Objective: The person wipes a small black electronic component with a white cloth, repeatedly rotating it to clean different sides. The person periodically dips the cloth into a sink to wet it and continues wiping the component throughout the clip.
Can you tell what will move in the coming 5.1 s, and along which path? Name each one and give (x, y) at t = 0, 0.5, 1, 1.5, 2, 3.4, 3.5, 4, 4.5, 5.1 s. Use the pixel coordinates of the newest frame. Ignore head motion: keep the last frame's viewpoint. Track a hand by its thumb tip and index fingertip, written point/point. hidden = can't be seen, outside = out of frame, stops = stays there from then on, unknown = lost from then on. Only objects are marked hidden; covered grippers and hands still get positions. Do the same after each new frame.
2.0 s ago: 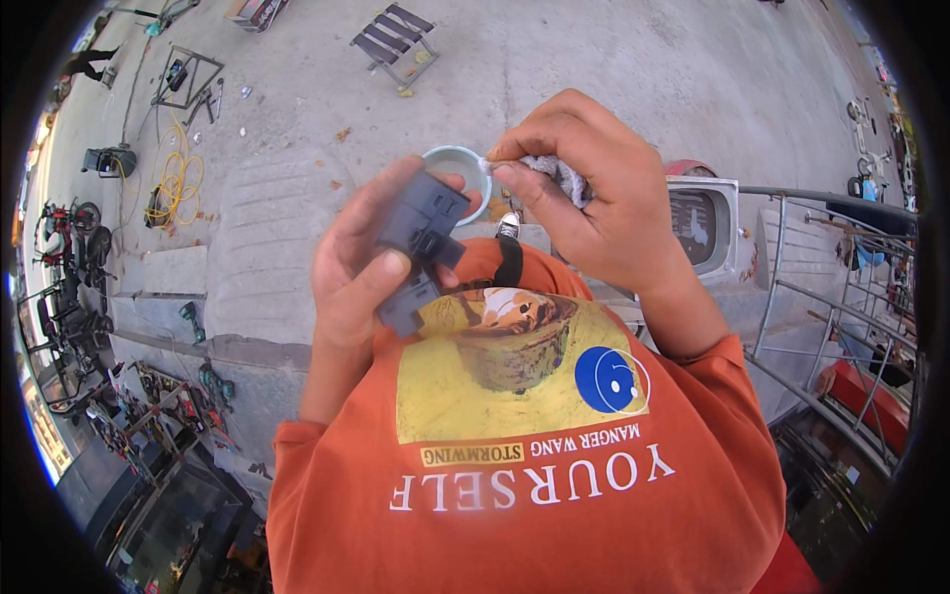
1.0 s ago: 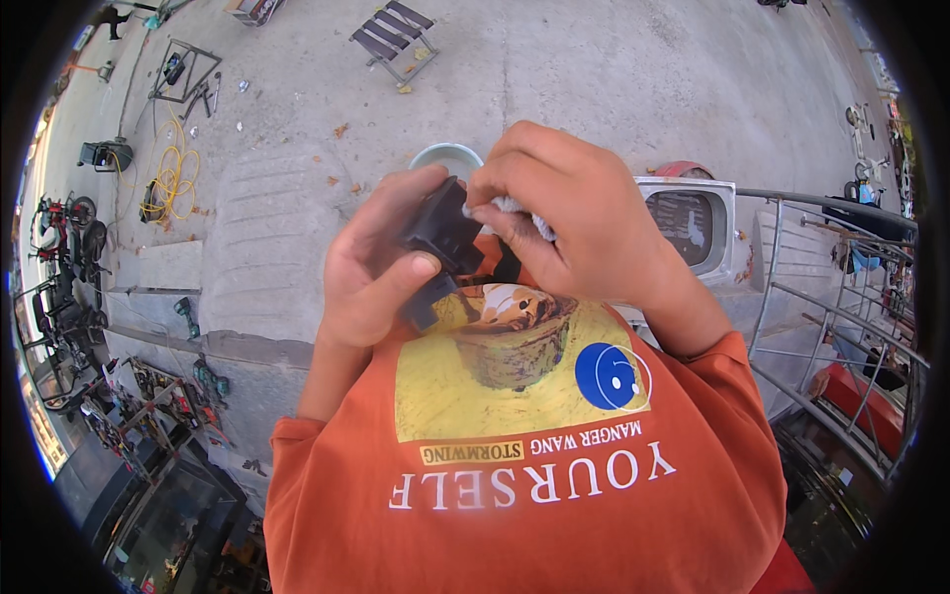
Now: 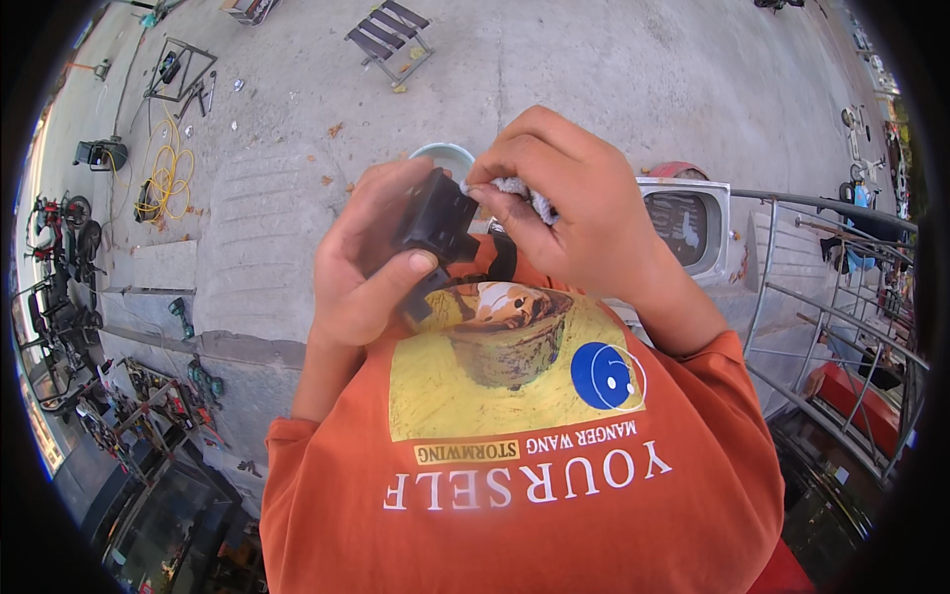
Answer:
black plastic switch module: (436, 217) (436, 223) (441, 201) (452, 208) (455, 217) (444, 208) (448, 208) (452, 225) (449, 210) (456, 208)
black plastic switch module: (422, 296) (423, 284) (421, 270) (430, 288) (437, 292) (431, 284) (434, 285) (446, 292) stops
white cloth: (520, 193) (526, 196) (514, 186) (514, 192) (514, 214) (515, 194) (515, 196) (489, 212) (505, 233) (519, 216)
left hand: (433, 260)/(428, 166) (425, 249)/(422, 169) (382, 171)/(445, 180) (402, 189)/(460, 190) (430, 214)/(468, 190) (422, 214)/(440, 170) (426, 215)/(446, 172) (438, 218)/(461, 189) (439, 218)/(458, 178) (440, 217)/(458, 170)
right hand: (495, 195)/(488, 179) (488, 205)/(483, 186) (478, 189)/(483, 174) (479, 193)/(480, 177) (496, 212)/(490, 199) (489, 197)/(493, 182) (489, 199)/(494, 186) (467, 217)/(471, 204) (492, 231)/(488, 215) (502, 217)/(499, 201)

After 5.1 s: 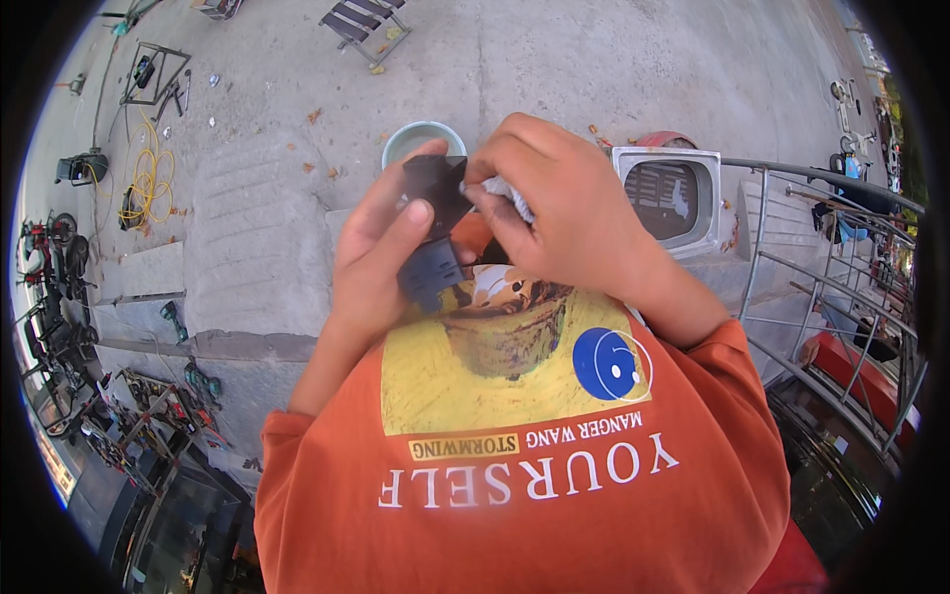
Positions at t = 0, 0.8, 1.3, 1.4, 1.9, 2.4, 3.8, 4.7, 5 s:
black plastic switch module: (438, 189) (462, 189) (468, 190) (469, 191) (466, 188) (462, 193) (466, 187) (470, 194) (469, 197)
black plastic switch module: (430, 273) (444, 274) (455, 274) (458, 274) (433, 251) (442, 278) stops
white cloth: (506, 193) (539, 186) (535, 174) (535, 176) (536, 178) (549, 179) (554, 187) (551, 181) (539, 186)
left hand: (421, 200)/(438, 148) (440, 204)/(456, 152) (461, 218)/(457, 150) (468, 220)/(461, 144) (471, 227)/(442, 140) (430, 211)/(446, 149) (432, 191)/(454, 152) (431, 192)/(467, 163) (440, 197)/(467, 168)
right hand: (488, 195)/(484, 179) (519, 184)/(517, 169) (512, 176)/(518, 162) (510, 176)/(515, 163) (504, 177)/(512, 162) (515, 181)/(524, 163) (524, 188)/(526, 173) (508, 191)/(512, 173) (501, 191)/(507, 173)

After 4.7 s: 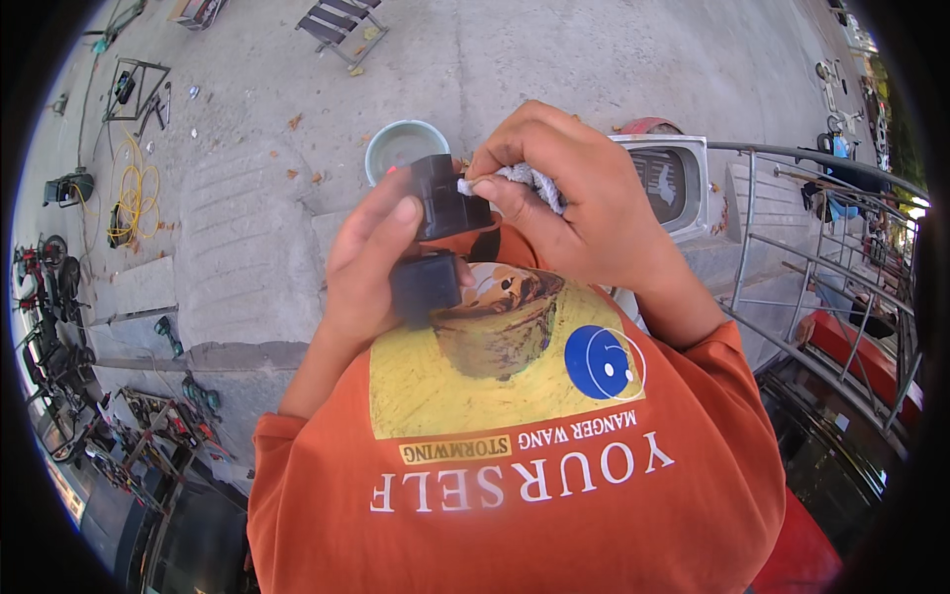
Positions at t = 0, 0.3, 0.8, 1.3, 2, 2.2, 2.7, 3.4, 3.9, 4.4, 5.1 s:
black plastic switch module: (447, 199) (445, 202) (437, 203) (447, 204) (452, 206) (451, 210) (454, 220) (494, 200) (560, 161) (601, 153) (566, 164)
black plastic switch module: (426, 284) (429, 284) (429, 285) (433, 285) (424, 290) (418, 294) (421, 293) (450, 268) (539, 223) hidden hidden
white cloth: (527, 181) (515, 187) (493, 204) (495, 205) (540, 182) (550, 180) (547, 200) (574, 204) (588, 227) (590, 221) (568, 223)
left hand: (405, 201)/(443, 166) (414, 205)/(442, 172) (423, 209)/(447, 179) (433, 209)/(448, 173) (407, 202)/(450, 173) (399, 191)/(461, 175) (395, 165)/(470, 163) (441, 162)/(488, 156) (575, 209)/(554, 126) (605, 188)/(593, 120) (575, 195)/(561, 144)
right hand: (483, 195)/(486, 176) (477, 194)/(482, 175) (473, 199)/(472, 182) (480, 205)/(475, 188) (499, 186)/(502, 169) (510, 176)/(508, 165) (524, 189)/(524, 177) (579, 159)/(576, 162) (607, 198)/(605, 198) (616, 197)/(615, 199) (593, 205)/(594, 209)

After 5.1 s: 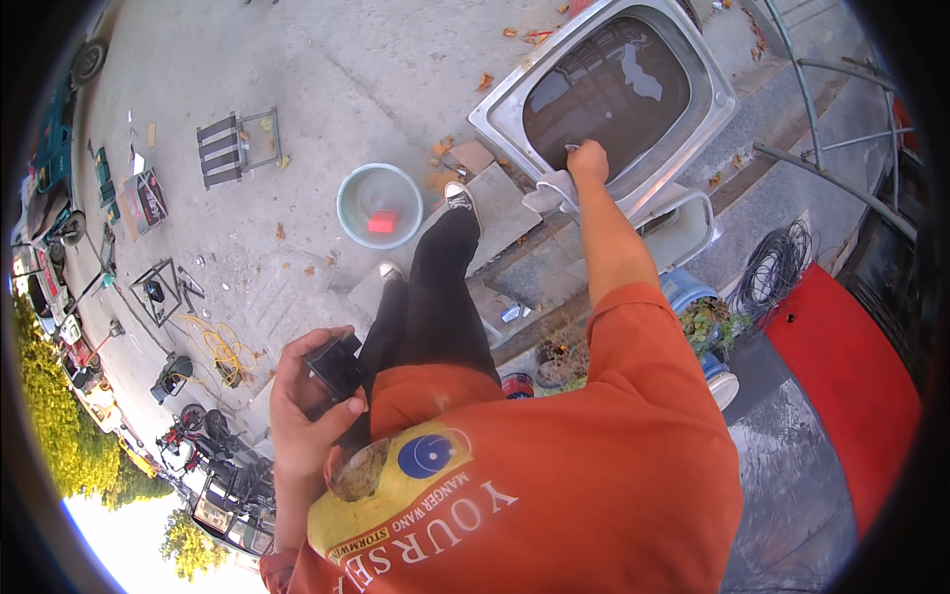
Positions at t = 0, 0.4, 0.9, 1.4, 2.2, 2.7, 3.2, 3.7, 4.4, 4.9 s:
black plastic switch module: (337, 365) (339, 363) (336, 376) (333, 378) (332, 354) (320, 367) (260, 443) (245, 496) stops
black plastic switch module: hidden hidden hidden hidden hidden hidden hidden (265, 522) (243, 518) (246, 517)
white cloth: (554, 189) (561, 191) (563, 205) (560, 200) (563, 191) (554, 204) (530, 231) (370, 401) (275, 527) (264, 524)
left hand: (361, 403)/(326, 332) (365, 401)/(330, 330) (360, 416)/(329, 334) (357, 417)/(326, 337) (354, 384)/(328, 318) (339, 409)/(309, 320) (293, 475)/(239, 409) (244, 532)/(218, 440) (281, 517)/(207, 487) (281, 516)/(208, 484)
right hand: (571, 149)/(577, 150) (574, 149)/(572, 146) (584, 161)/(574, 159) (580, 154)/(570, 159) (568, 140)/(563, 138) (578, 150)/(567, 159) (542, 170)/(538, 163) (340, 378)/(336, 358) (274, 519)/(254, 523) (264, 517)/(248, 522)

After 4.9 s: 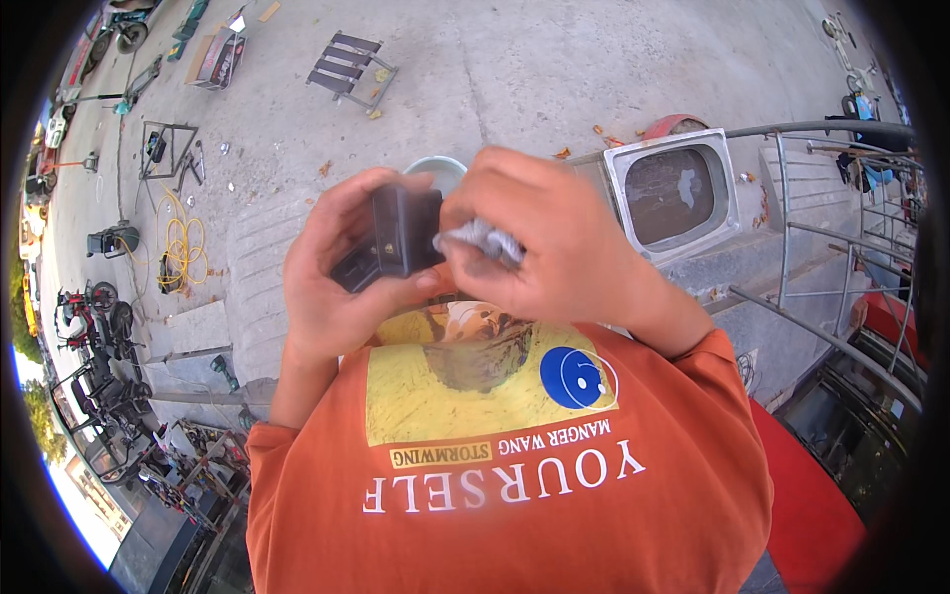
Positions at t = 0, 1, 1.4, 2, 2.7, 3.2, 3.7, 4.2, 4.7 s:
black plastic switch module: (407, 230) (414, 229) (417, 235) (418, 247) (411, 247) (411, 231) (398, 221) (394, 226) (409, 230)
black plastic switch module: (356, 267) (361, 275) (367, 270) (371, 284) (367, 290) (366, 277) (359, 275) (364, 281) (365, 286)
white cloth: (484, 241) (517, 195) (492, 209) (495, 207) (492, 247) (479, 251) (465, 257) (455, 253) (490, 204)
left hand: (437, 283)/(387, 171) (429, 283)/(390, 167) (440, 283)/(399, 184) (436, 286)/(390, 186) (433, 282)/(390, 197) (427, 273)/(389, 182) (422, 272)/(375, 160) (418, 277)/(384, 169) (419, 283)/(387, 170)
right hand: (463, 245)/(463, 225) (473, 204)/(482, 186) (463, 216)/(469, 199) (458, 211)/(467, 194) (455, 247)/(463, 227) (450, 241)/(452, 225) (444, 239)/(441, 230) (427, 239)/(421, 223) (444, 211)/(442, 199)

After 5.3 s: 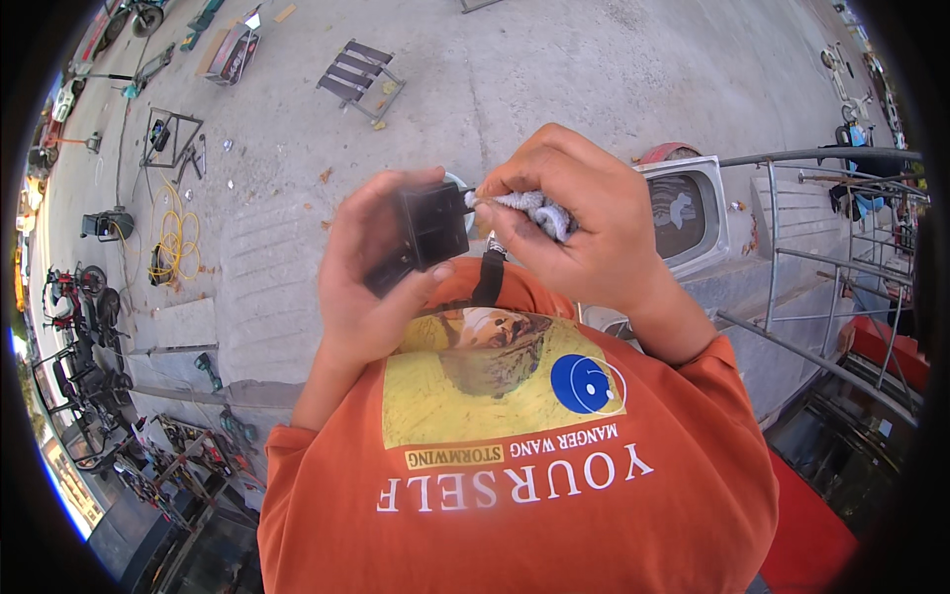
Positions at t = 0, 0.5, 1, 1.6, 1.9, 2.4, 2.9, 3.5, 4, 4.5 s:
black plastic switch module: (433, 224) (427, 220) (425, 223) (431, 237) (442, 252) (447, 254) (453, 253) (429, 246) stops
black plastic switch module: (387, 275) (389, 271) (384, 266) (386, 275) (399, 286) (403, 291) (408, 291) (381, 293) stops
white cloth: (534, 209) (499, 206) (497, 187) (501, 211) (518, 223) (518, 249) (526, 221) (504, 240) (506, 223) (502, 254)
left hand: (445, 268)/(402, 172) (441, 254)/(406, 192) (454, 260)/(416, 181) (447, 272)/(424, 187) (460, 283)/(431, 198) (468, 287)/(431, 199) (470, 287)/(427, 188) (452, 295)/(405, 184) (438, 292)/(406, 187) (446, 293)/(405, 192)
right hand: (494, 214)/(492, 197) (461, 215)/(471, 193) (464, 197)/(471, 180) (477, 218)/(474, 199) (486, 226)/(483, 208) (493, 244)/(487, 225) (493, 227)/(488, 210) (479, 248)/(473, 231) (475, 225)/(469, 208) (477, 257)/(468, 242)

